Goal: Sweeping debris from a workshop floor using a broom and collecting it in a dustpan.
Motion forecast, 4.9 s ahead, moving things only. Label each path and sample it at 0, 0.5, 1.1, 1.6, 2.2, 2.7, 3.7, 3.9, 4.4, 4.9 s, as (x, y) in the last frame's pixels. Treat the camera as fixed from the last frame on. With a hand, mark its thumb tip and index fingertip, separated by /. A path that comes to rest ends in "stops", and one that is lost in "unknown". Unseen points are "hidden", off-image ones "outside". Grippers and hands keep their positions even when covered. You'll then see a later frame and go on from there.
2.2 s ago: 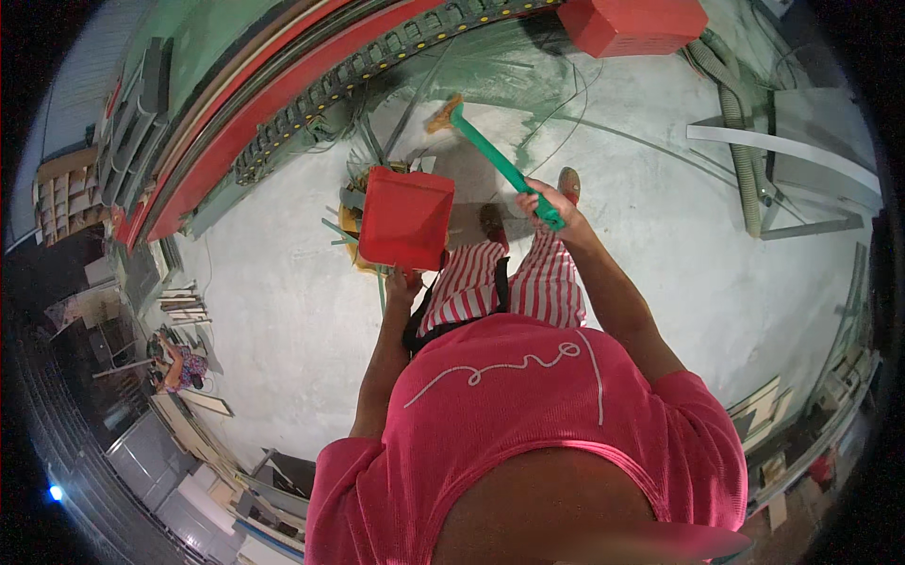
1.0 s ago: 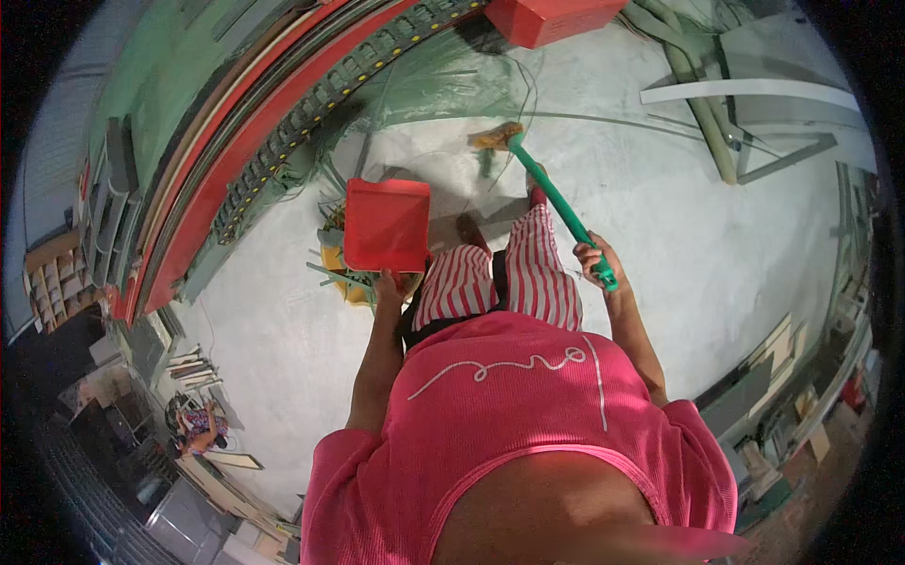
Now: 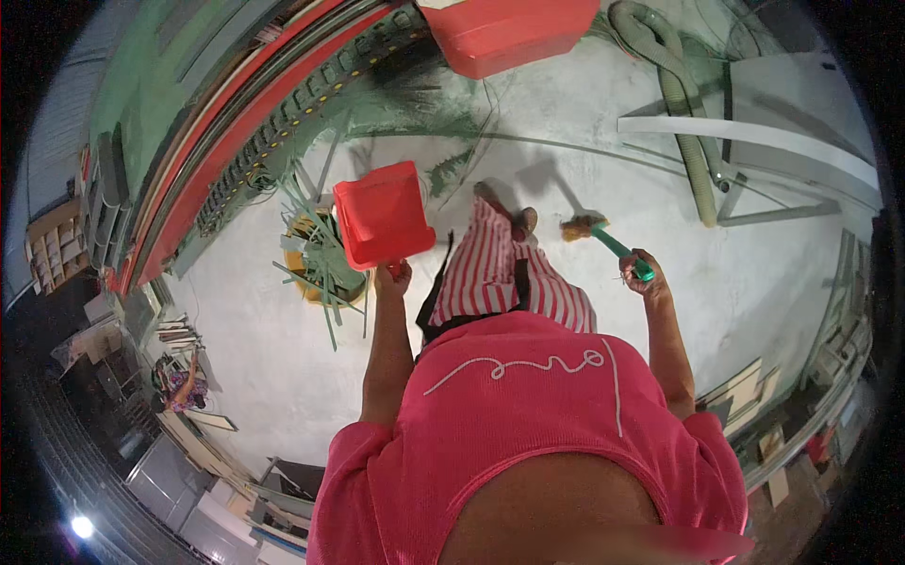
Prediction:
green-handled broom: (608, 242) (636, 232) (630, 204) (631, 220) (625, 206) (654, 235) (635, 224) (586, 241) (566, 304) (495, 300)
red plastic dustpan: (383, 218) (376, 225) (377, 233) (392, 233) (377, 245) (380, 244) (376, 266) (364, 262) (341, 277) (319, 308)
left hand: (385, 255)/(391, 253) (385, 250)/(391, 248) (386, 256)/(396, 251) (398, 255)/(406, 252) (393, 270)/(402, 264) (399, 255)/(400, 252) (390, 277)/(393, 270) (373, 276)/(380, 269) (348, 307)/(358, 303) (330, 325)/(335, 320)
right hand: (635, 247)/(632, 255) (625, 227)/(625, 229) (618, 195)/(614, 198) (618, 205)/(616, 209) (611, 208)/(611, 211) (636, 220)/(634, 220) (624, 210)/(620, 215) (618, 241)/(616, 248) (570, 342)/(572, 346) (520, 354)/(521, 352)

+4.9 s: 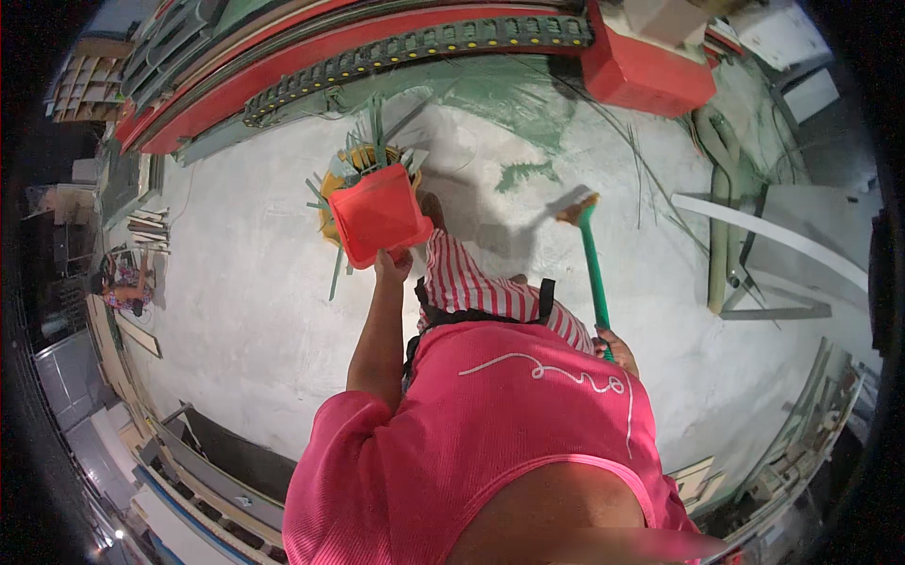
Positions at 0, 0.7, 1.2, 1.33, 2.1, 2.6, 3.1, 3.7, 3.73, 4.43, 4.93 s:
green-handled broom: (593, 268) (435, 107) (484, 99) (500, 112) (421, 87) (433, 96) (443, 105) (432, 92) (434, 95) (439, 95) (495, 132)
red plastic dustpan: (379, 216) (329, 175) (348, 146) (353, 144) (328, 162) (330, 162) (343, 160) (336, 165) (336, 165) (344, 162) (350, 158)
left hand: (381, 241)/(391, 238) (320, 215)/(328, 218) (335, 185)/(344, 185) (337, 182)/(345, 183) (314, 205)/(323, 206) (314, 206)/(322, 207) (320, 205)/(329, 209) (316, 210)/(323, 213) (317, 210)/(324, 214) (327, 208)/(331, 212) (328, 202)/(336, 204)
right hand: (601, 330)/(599, 330) (457, 126)/(459, 133) (502, 130)/(503, 135) (519, 148)/(520, 153) (428, 107)/(426, 115) (445, 125)/(445, 132) (453, 142)/(453, 145) (442, 118)/(442, 123) (445, 122)/(445, 127) (458, 122)/(460, 128) (500, 167)/(499, 173)

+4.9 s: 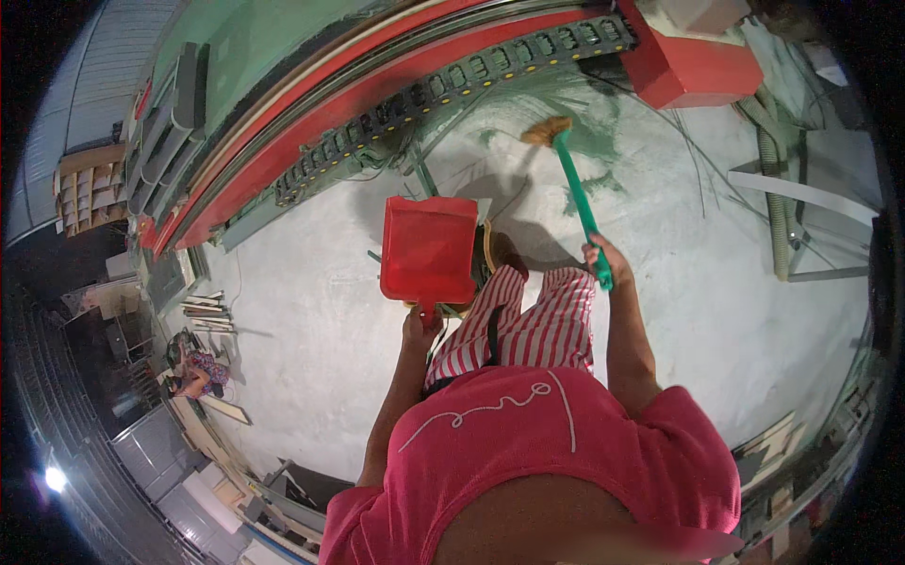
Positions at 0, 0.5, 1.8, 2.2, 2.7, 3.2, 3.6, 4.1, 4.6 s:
green-handled broom: (577, 192) (507, 181) (519, 154) (579, 144) (612, 196) (570, 192) (548, 161) (601, 215) (548, 151)
red plastic dustpan: (428, 251) (436, 246) (419, 265) (439, 249) (442, 236) (437, 242) (433, 247) (444, 241) (452, 253)
left hand: (421, 306)/(430, 305) (424, 295)/(430, 293) (417, 316)/(426, 316) (432, 306)/(436, 305) (428, 285)/(435, 286) (423, 289)/(431, 290) (419, 295)/(428, 296) (431, 289)/(437, 288) (455, 312)/(459, 311)
right hand: (592, 233)/(591, 238) (526, 217)/(525, 213) (541, 179)/(544, 184) (588, 167)/(589, 172) (621, 226)/(616, 234) (583, 241)/(581, 244) (558, 189)/(559, 193) (614, 265)/(612, 267) (566, 173)/(566, 181)

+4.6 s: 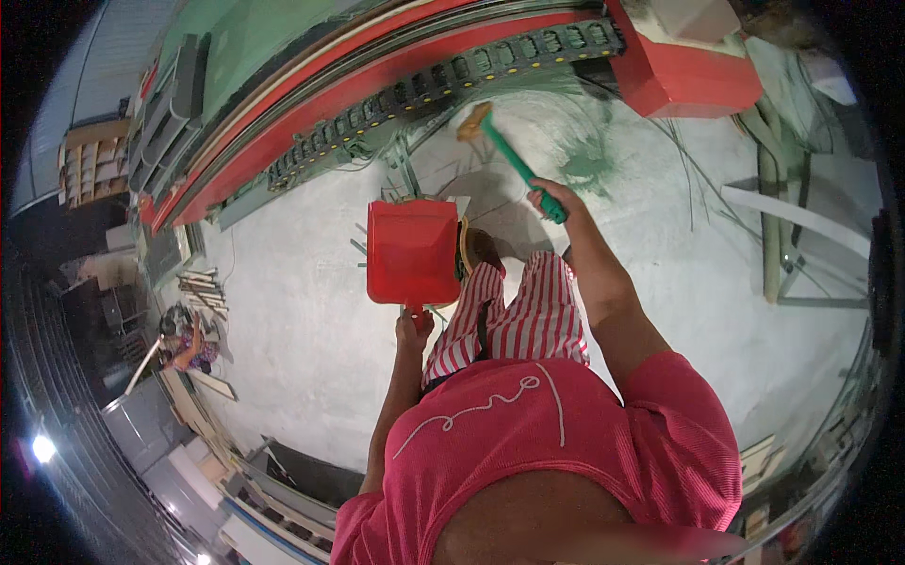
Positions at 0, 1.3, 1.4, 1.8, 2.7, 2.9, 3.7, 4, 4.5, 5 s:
green-handled broom: (513, 158) (657, 177) (663, 179) (632, 159) (643, 175) (629, 141) (657, 207) (648, 227) (657, 193) (615, 210)
red plastic dustpan: (413, 253) (471, 254) (466, 261) (462, 289) (450, 276) (455, 275) (462, 276) (466, 277) (473, 273) (467, 285)
left hand: (412, 309)/(416, 309) (484, 304)/(492, 305) (484, 312)/(491, 311) (485, 332)/(491, 328) (473, 320)/(480, 320) (474, 322)/(479, 322) (476, 316)/(486, 316) (474, 317)/(486, 320) (480, 317)/(491, 319) (482, 326)/(489, 328)
right hand: (530, 180)/(529, 188) (680, 238)/(685, 213) (678, 223)/(680, 204) (642, 193)/(643, 182) (692, 225)/(688, 198) (658, 182)/(656, 168) (702, 265)/(697, 235) (664, 274)/(663, 257) (680, 243)/(681, 229) (658, 245)/(655, 231)

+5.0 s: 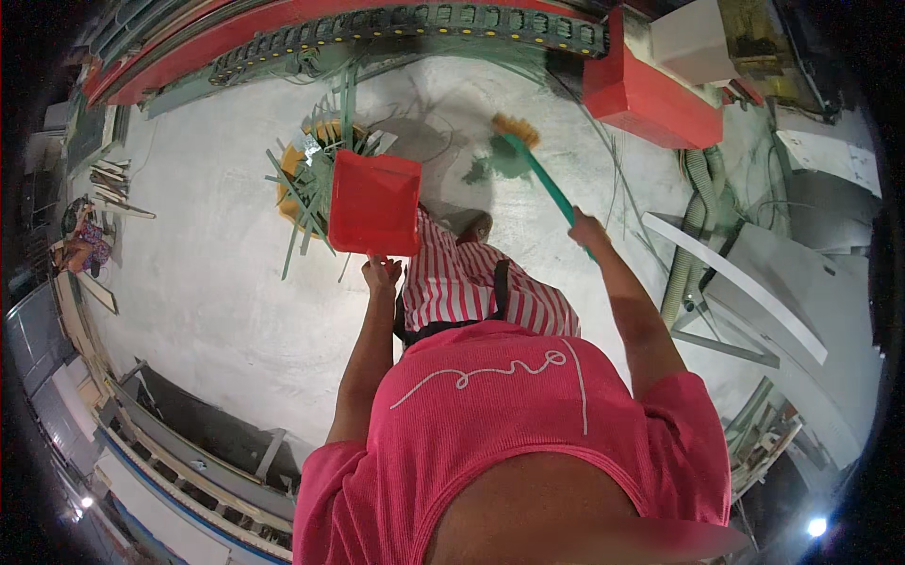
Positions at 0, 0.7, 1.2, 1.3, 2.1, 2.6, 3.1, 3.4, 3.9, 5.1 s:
green-handled broom: (547, 182) (492, 111) (532, 198) (518, 189) (487, 209) (458, 189) (478, 217) (472, 222) (481, 233) (479, 271)
red plastic dustpan: (376, 205) (374, 183) (369, 158) (369, 150) (346, 150) (341, 155) (337, 159) (344, 155) (338, 159) (307, 194)
left hand: (378, 251)/(384, 256) (368, 246)/(376, 246) (345, 206)/(352, 211) (343, 201)/(347, 204) (317, 191)/(321, 196) (314, 193)/(320, 198) (313, 194)/(318, 201) (316, 193)/(322, 199) (315, 195)/(322, 201) (301, 233)/(309, 232)
right hand: (579, 228)/(579, 216) (505, 137)/(504, 143) (541, 248)/(535, 253) (527, 244)/(522, 250) (485, 253)/(483, 251) (455, 239)/(455, 238) (475, 278)/(486, 266) (473, 280)/(481, 268) (481, 301)/(494, 285) (503, 319)/(506, 304)

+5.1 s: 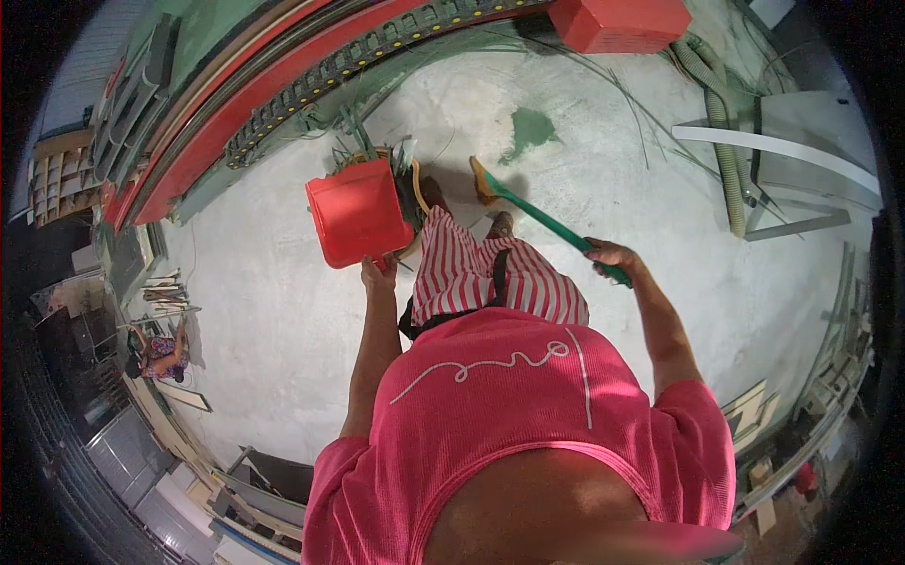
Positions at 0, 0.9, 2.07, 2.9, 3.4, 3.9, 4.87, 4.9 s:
green-handled broom: (544, 220) (562, 205) (636, 288) (551, 140) (641, 206) (618, 136) (657, 103) (604, 115)
red plastic dustpan: (358, 213) (374, 202) (414, 156) (418, 114) (426, 94) (448, 111) (467, 169) (440, 225)
left hand: (364, 250)/(373, 248) (371, 242)/(381, 243) (397, 194)/(405, 197) (402, 149)/(410, 155) (407, 127)/(416, 133) (433, 142)/(443, 151) (471, 237)/(481, 236) (467, 249)/(476, 247)
right hand: (586, 255)/(582, 243) (614, 253)/(610, 229) (622, 312)/(620, 320) (549, 177)/(550, 181) (629, 231)/(627, 240) (608, 167)/(611, 172) (609, 127)/(611, 134) (598, 124)/(600, 131)

